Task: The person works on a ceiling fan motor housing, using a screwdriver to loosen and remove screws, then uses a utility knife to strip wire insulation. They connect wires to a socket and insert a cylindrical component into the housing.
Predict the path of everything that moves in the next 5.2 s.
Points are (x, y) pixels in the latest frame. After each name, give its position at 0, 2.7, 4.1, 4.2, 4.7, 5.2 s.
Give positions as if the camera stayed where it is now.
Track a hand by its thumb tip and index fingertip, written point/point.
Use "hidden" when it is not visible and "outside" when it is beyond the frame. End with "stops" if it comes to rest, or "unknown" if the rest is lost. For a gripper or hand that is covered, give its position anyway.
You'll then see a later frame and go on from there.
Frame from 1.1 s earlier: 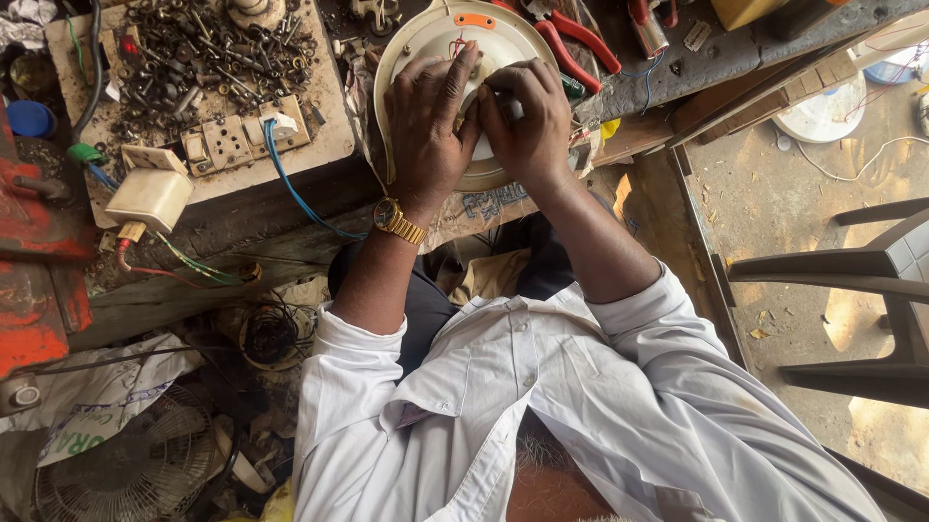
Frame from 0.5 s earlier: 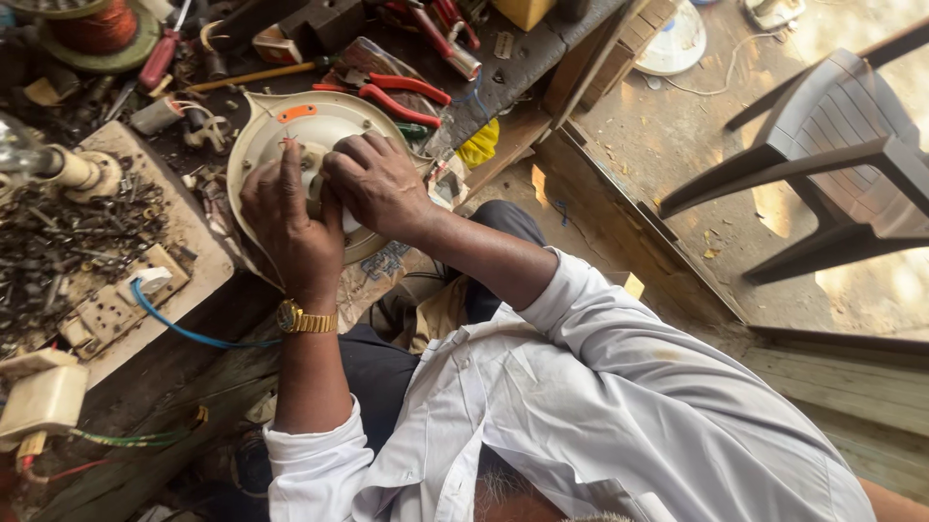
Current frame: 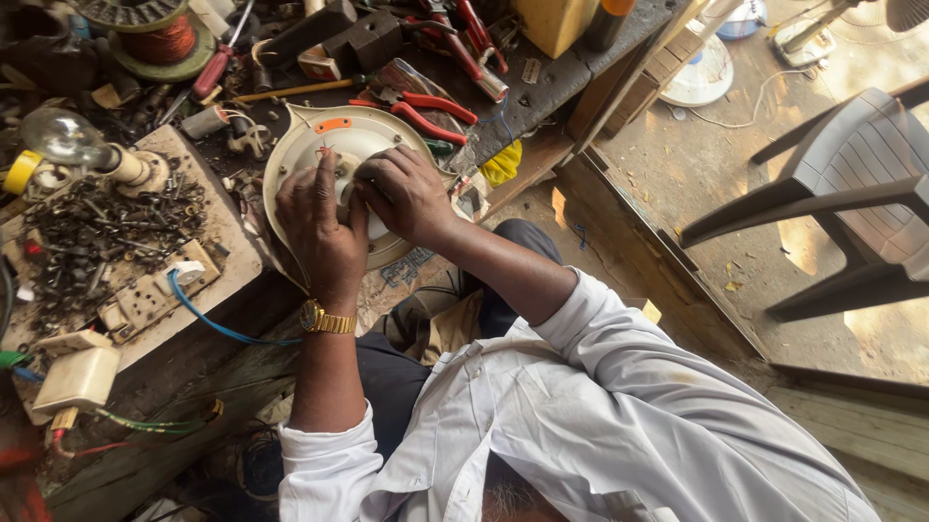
left hand: (364, 191)/(330, 148) (349, 206)/(323, 169) (341, 205)/(306, 162) (342, 204)/(307, 162) (343, 206)/(317, 169) (348, 200)/(316, 162)
right hand: (359, 190)/(362, 175) (325, 42)/(328, 25) (342, 200)/(338, 188) stops

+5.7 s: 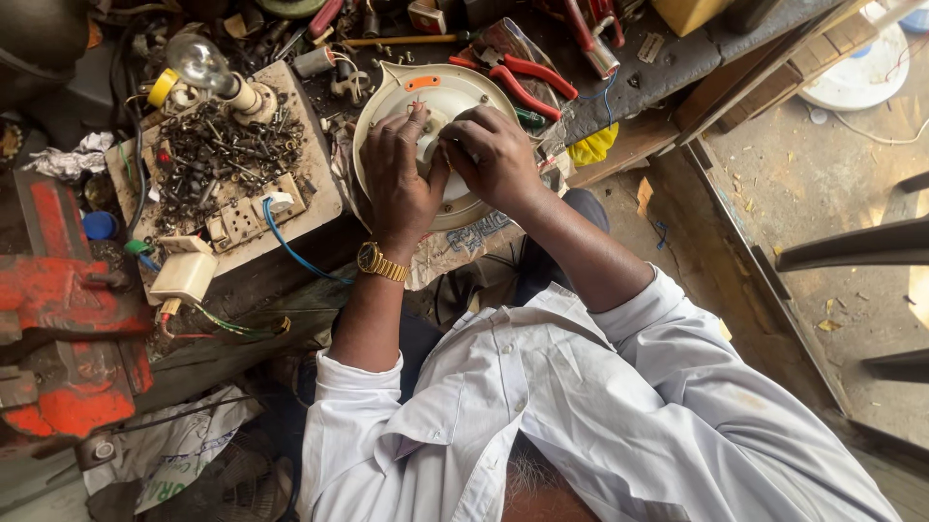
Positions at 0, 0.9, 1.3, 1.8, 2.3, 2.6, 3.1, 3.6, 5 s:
green-handled screwdriver: (528, 117) (531, 123) (533, 125) (539, 137) (587, 199) (529, 187) (504, 164) (502, 159) (505, 155)
left hand: (448, 148)/(424, 107) (450, 138)/(428, 105) (452, 137)/(431, 104) (445, 145)/(425, 112) (447, 142)/(427, 114) (452, 137)/(427, 102) (453, 136)/(431, 101) (456, 137)/(433, 99) (462, 130)/(435, 92)
right hand: (446, 147)/(447, 134) (522, 118)/(514, 101) (541, 126)/(531, 112) (553, 152)/(552, 133) (583, 206)/(589, 189) (534, 195)/(538, 180) (510, 171)/(508, 161) (510, 172)/(505, 161) (508, 160)/(513, 136)

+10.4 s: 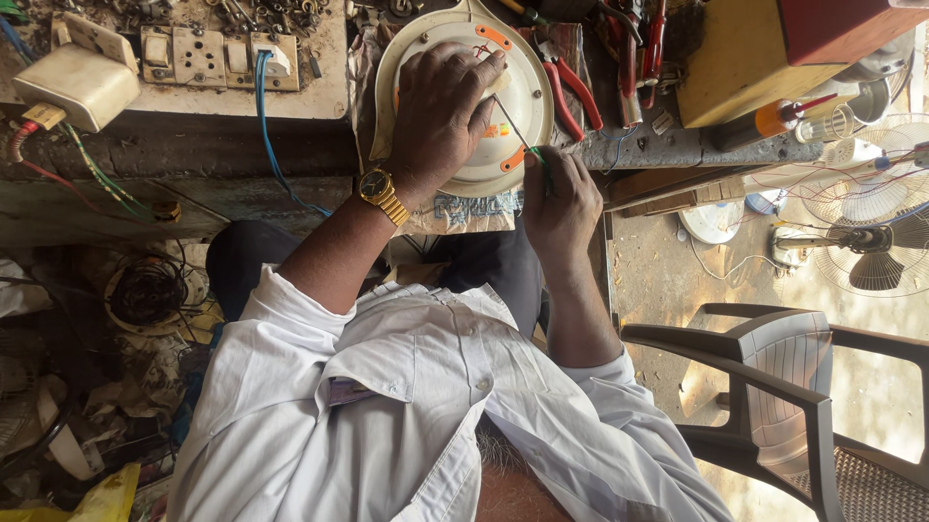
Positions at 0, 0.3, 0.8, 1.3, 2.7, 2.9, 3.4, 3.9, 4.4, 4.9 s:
right hand: (532, 156)/(539, 151) (522, 162)/(541, 150) (524, 160)/(543, 145) (527, 158)/(538, 149) (525, 160)/(544, 146) (526, 159)/(540, 150) (528, 154)/(537, 151) (525, 159)/(534, 138) (530, 170)/(527, 132) (526, 157)/(528, 133)

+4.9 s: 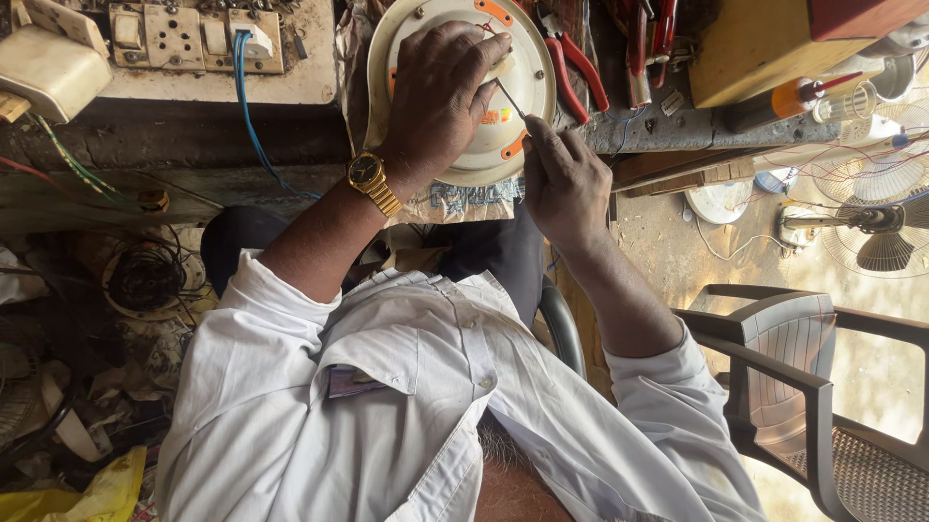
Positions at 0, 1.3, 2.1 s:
green-handled screwdriver: (528, 125) (557, 81) (548, 67)
left hand: (497, 86)/(506, 35) (446, 89)/(448, 57) (455, 90)/(433, 55)
right hand: (529, 142)/(530, 116) (547, 87)/(560, 67) (544, 73)/(556, 66)

